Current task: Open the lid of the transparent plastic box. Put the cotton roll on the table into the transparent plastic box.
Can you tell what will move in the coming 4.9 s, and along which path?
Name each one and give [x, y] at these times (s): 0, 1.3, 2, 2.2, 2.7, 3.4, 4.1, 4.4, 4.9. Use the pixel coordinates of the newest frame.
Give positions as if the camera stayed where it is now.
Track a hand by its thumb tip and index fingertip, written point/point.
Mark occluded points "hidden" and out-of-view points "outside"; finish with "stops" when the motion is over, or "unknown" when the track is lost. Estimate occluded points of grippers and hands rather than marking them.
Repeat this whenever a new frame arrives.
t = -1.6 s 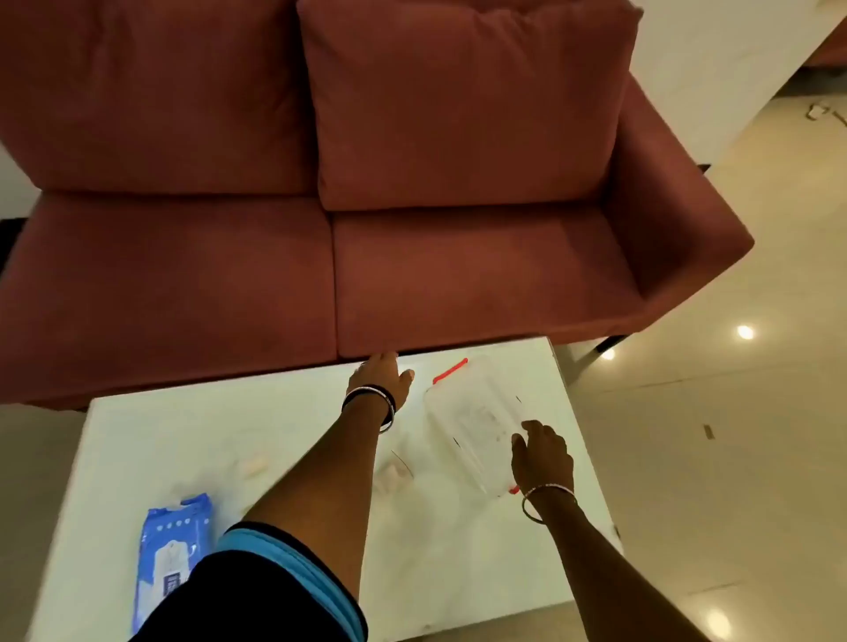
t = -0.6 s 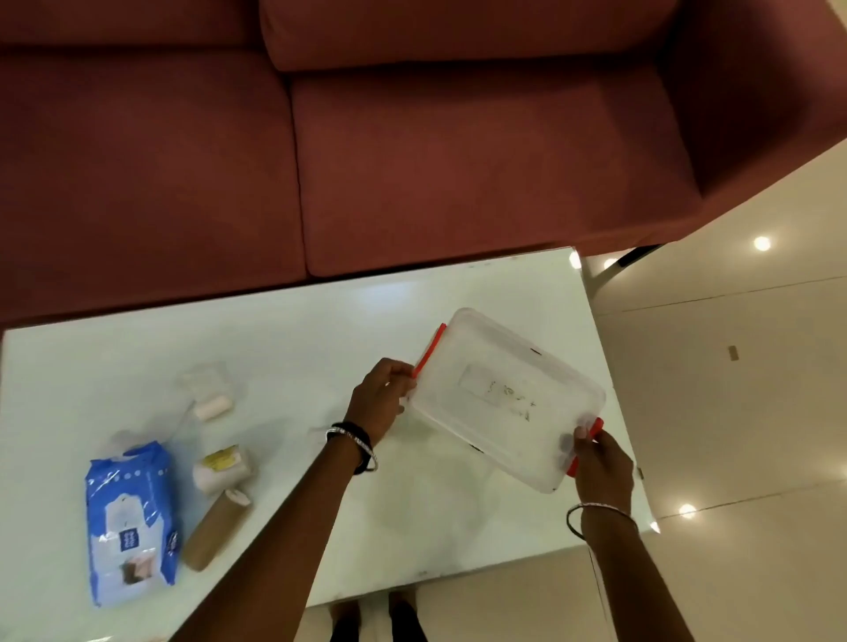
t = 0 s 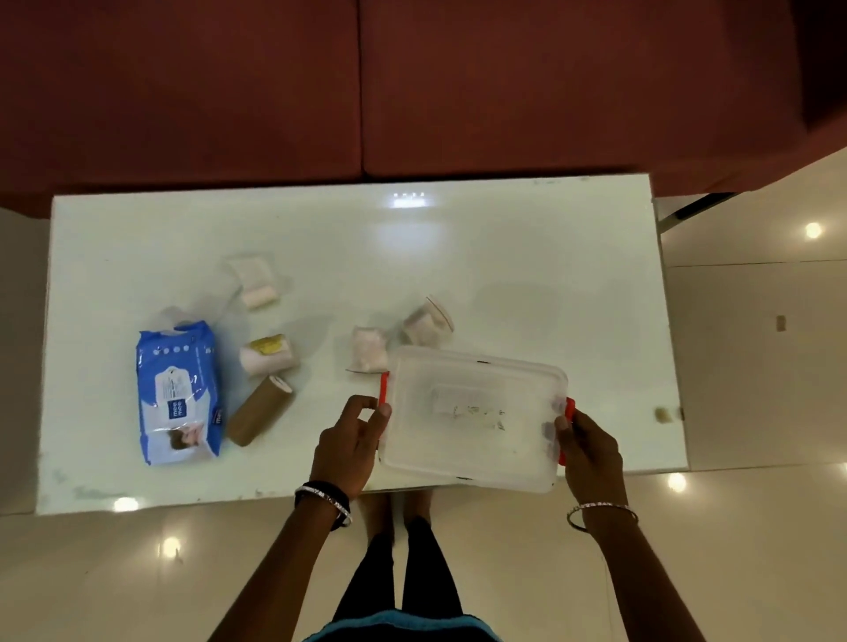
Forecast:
transparent plastic box with red latches: [472, 417] [454, 426] [451, 430] [450, 429] [450, 426] stops
transparent plastic lid: [475, 417] [462, 423] [455, 427] [453, 428] [537, 430] [595, 338] [570, 329] stops
left hand: [384, 405]/[381, 409] [362, 414]/[378, 425] [366, 413]/[374, 426] [365, 415]/[367, 430] [363, 417]/[374, 428] [361, 418]/[375, 427] [359, 411]/[367, 404] [349, 356]/[338, 362] [386, 346]/[361, 338]
right hand: [561, 418]/[561, 400] [560, 423]/[560, 419] [353, 457]/[367, 399] [345, 457]/[365, 400] [486, 462]/[537, 374] [576, 397]/[624, 398] [594, 419]/[584, 398] [484, 316]/[489, 310] [400, 325]/[438, 319]

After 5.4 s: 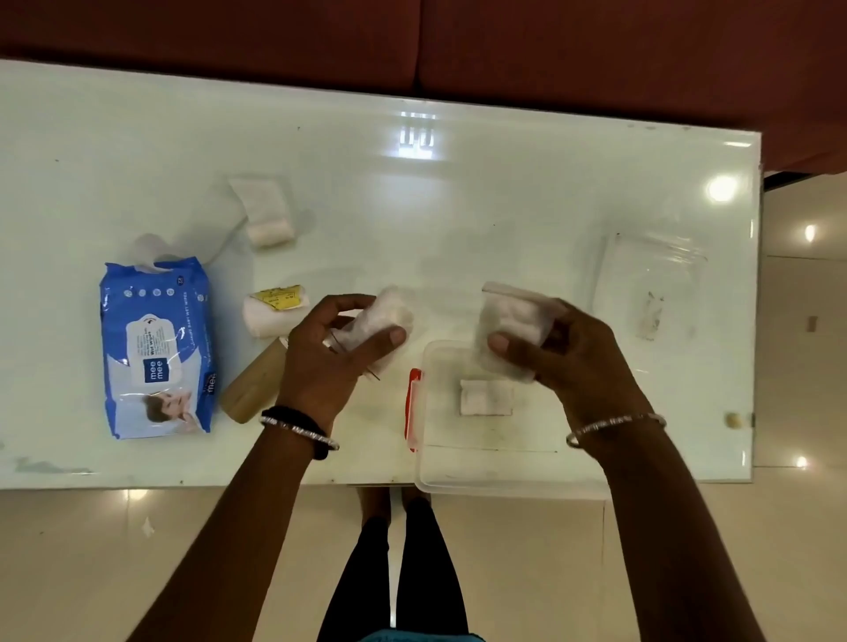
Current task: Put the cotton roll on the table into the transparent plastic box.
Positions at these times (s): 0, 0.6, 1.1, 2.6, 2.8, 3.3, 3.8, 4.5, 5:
small zip bag of cotton: [513, 328] [456, 379] stops
small zip bag of white cotton: [380, 324] [384, 387] [457, 430] [498, 381] stops
white cotton roll with yellow label: [275, 310] [275, 310] [275, 310] [275, 310] [268, 312] [322, 305] [553, 404] [547, 382] [549, 378]
brown bandage roll: [254, 383] [254, 383] [254, 383] [276, 366] [271, 370] [271, 410] [374, 410] [443, 428] [500, 436]
left hand: [405, 330]/[377, 300] [394, 385]/[383, 360] [489, 450]/[451, 408] [280, 390]/[253, 362] [280, 391]/[249, 369] [270, 407]/[261, 389] [379, 412]/[368, 390] [457, 436]/[442, 402] [448, 439]/[431, 395]
right hand: [492, 342]/[506, 308] [447, 376]/[463, 378] [482, 429]/[466, 419] [316, 322]/[314, 307] [290, 343]/[271, 283] [303, 339]/[326, 309] [529, 417]/[561, 415] [531, 407]/[554, 395] [505, 430]/[533, 408]

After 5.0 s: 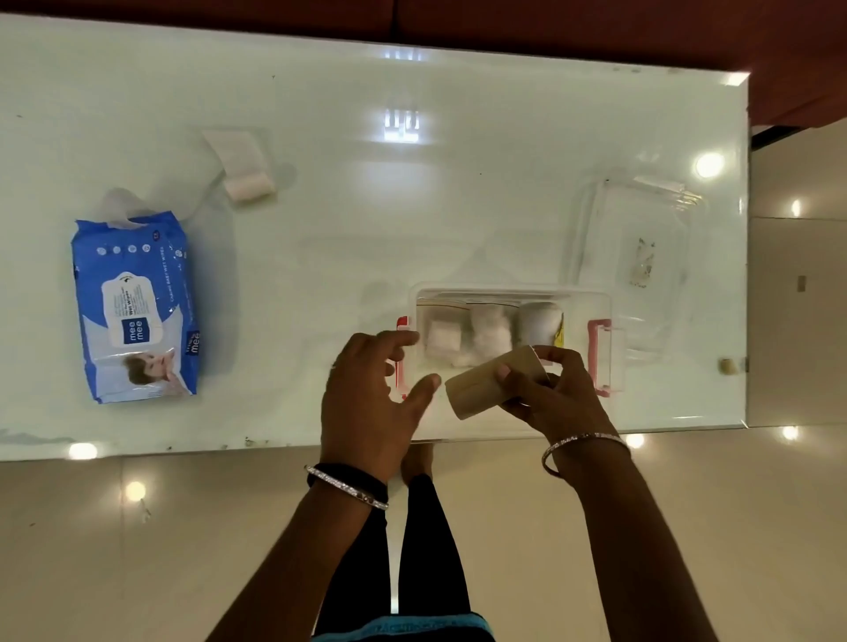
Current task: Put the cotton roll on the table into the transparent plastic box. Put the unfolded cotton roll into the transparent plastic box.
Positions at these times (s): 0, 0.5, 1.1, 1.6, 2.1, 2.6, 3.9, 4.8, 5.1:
brown bandage roll: [494, 381] [454, 379] [453, 389] stops
white gauze roll with loose end: [249, 184] [249, 184] [249, 184] [245, 181] [272, 185] [316, 149] [345, 311] [331, 312] [339, 317]
left hand: [439, 378]/[421, 334] [410, 379]/[402, 362] [263, 280]/[268, 267] [224, 214]/[226, 206] [224, 209]/[187, 166] [281, 169]/[269, 147] [308, 319]/[314, 270] [300, 322]/[308, 279] [286, 309]/[320, 295]
right hand: [498, 374]/[526, 353] [483, 363]/[489, 393] [393, 241]/[414, 272] [260, 205]/[242, 169] [276, 180]/[266, 179] [329, 117]/[331, 117] [344, 311]/[345, 281] [339, 297]/[334, 271] [340, 318]/[338, 289]

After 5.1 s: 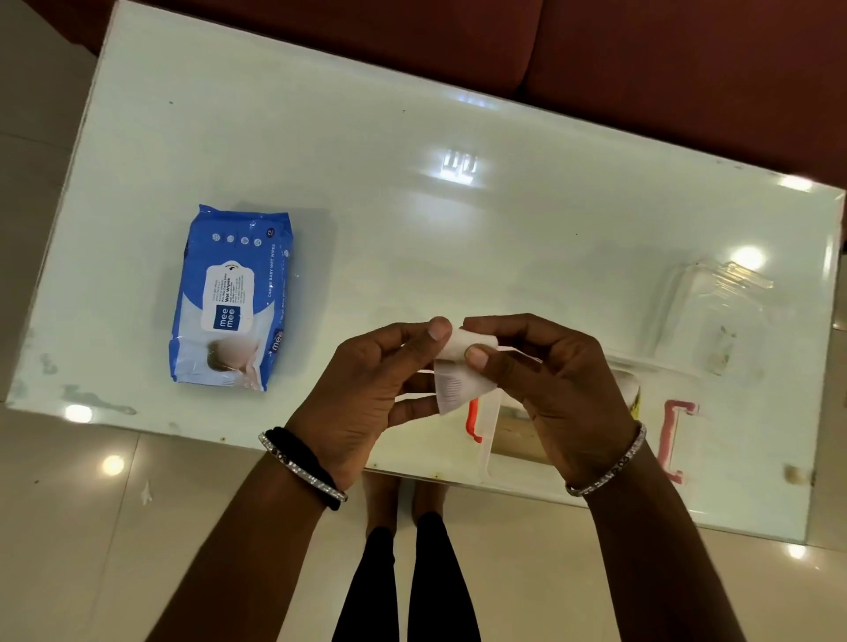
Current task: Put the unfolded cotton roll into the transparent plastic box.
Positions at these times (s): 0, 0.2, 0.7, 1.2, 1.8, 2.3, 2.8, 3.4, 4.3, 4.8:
white gauze roll with loose end: [464, 351] [461, 354] [470, 365] [479, 372] [487, 385] [502, 401] [534, 433] [623, 460] hidden hidden
left hand: [441, 337]/[456, 327] [447, 352]/[456, 321] [453, 359]/[461, 341] [466, 371]/[471, 353] [482, 389]/[478, 354] [493, 405]/[493, 375] [528, 433]/[524, 411] [516, 429]/[529, 409] [442, 403]/[460, 392] [263, 385]/[267, 371]
right hand: [479, 355]/[472, 325] [486, 347]/[472, 318] [491, 366]/[476, 342] [491, 374]/[485, 341] [512, 377]/[494, 350] [529, 399]/[505, 373] [559, 446]/[545, 423] [600, 463]/[621, 451] [595, 429]/[605, 441] [434, 309]/[445, 315]

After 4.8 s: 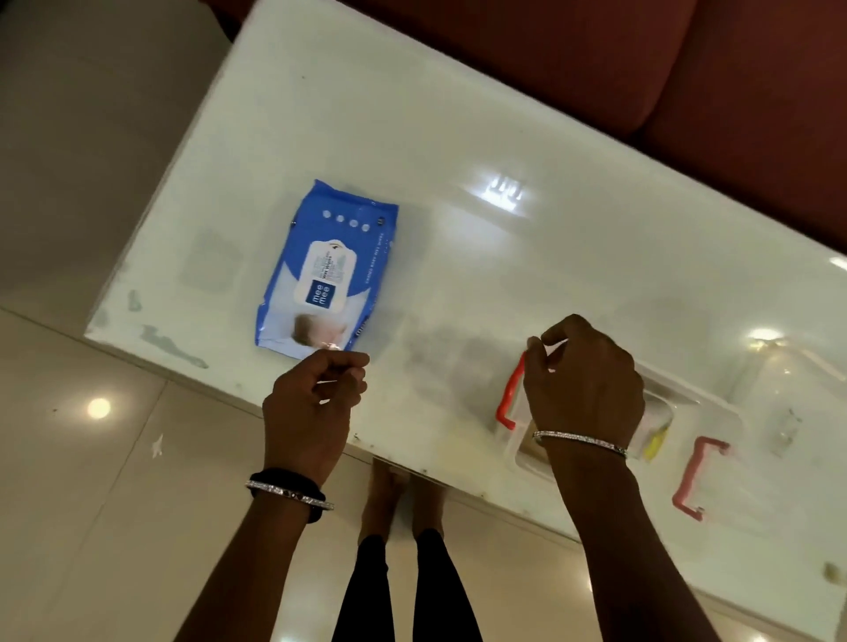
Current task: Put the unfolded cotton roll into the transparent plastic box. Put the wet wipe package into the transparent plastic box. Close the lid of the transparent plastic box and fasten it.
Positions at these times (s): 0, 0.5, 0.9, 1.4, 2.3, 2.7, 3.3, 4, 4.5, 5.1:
transparent plastic lid: [783, 426] [783, 426] [783, 426] [783, 426] [783, 426] [783, 426] [783, 426] [783, 426] [783, 426] [830, 441]
blue wet wipe package: [326, 274] [326, 274] [328, 279] [335, 316] [628, 440] [618, 431] [595, 421] [589, 429] stops
left hand: [356, 371]/[368, 359] [296, 365]/[284, 366] [296, 337]/[306, 336] [266, 349]/[275, 335] [602, 399]/[582, 382] [603, 420]/[594, 361] [616, 469]/[642, 404] [707, 402]/[717, 402] outside/[846, 346] outside
right hand: [540, 335]/[548, 342] [419, 260]/[432, 248] [351, 211]/[373, 203] [412, 271]/[424, 284] [710, 476]/[702, 456] [712, 472]/[701, 450] [608, 463]/[678, 423] [761, 482]/[752, 470] [772, 525]/[757, 535] outside/[837, 549]

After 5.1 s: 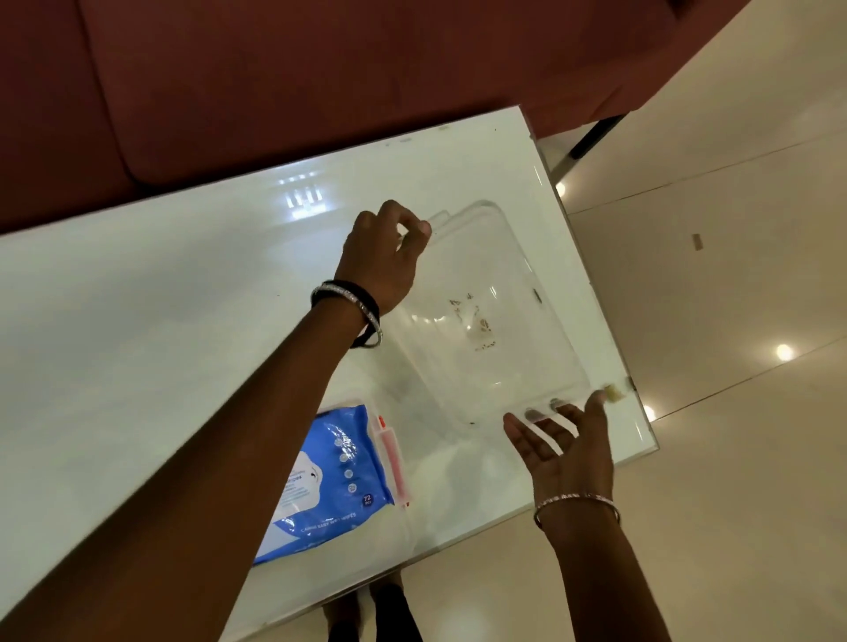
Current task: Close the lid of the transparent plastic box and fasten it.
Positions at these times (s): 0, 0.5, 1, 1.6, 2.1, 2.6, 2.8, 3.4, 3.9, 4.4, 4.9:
transparent plastic box with red latches: [324, 496] [324, 496] [324, 496] [324, 496] [324, 496] [315, 486] [315, 482] [316, 483] [308, 488] [302, 490] [207, 413]
transparent plastic lid: [479, 322] [353, 384] [270, 514] [283, 498] [290, 502] [294, 498] [296, 496] [296, 493] [287, 501] [280, 505] [176, 422]
blue wet wipe package: [318, 483] [318, 483] [318, 483] [318, 483] [318, 483] [318, 483] [318, 483] [318, 483] [318, 483] [318, 483] [214, 396]
left hand: [424, 220]/[414, 229] [179, 380]/[183, 335] [85, 624]/[71, 531] [125, 577]/[106, 533] [138, 583]/[122, 539] [143, 585]/[159, 538] [150, 585]/[155, 545] [140, 590]/[104, 553] [146, 594]/[109, 557] [139, 591]/[101, 554] [5, 507]/outside
right hand: [592, 388]/[547, 406] [475, 393]/[494, 372] [384, 478]/[401, 429] [383, 474]/[397, 427] [389, 486]/[406, 432] [384, 489]/[392, 440] [386, 490]/[386, 440] [408, 476]/[386, 453] [388, 485]/[390, 451] [385, 484]/[401, 439] [283, 394]/[303, 353]

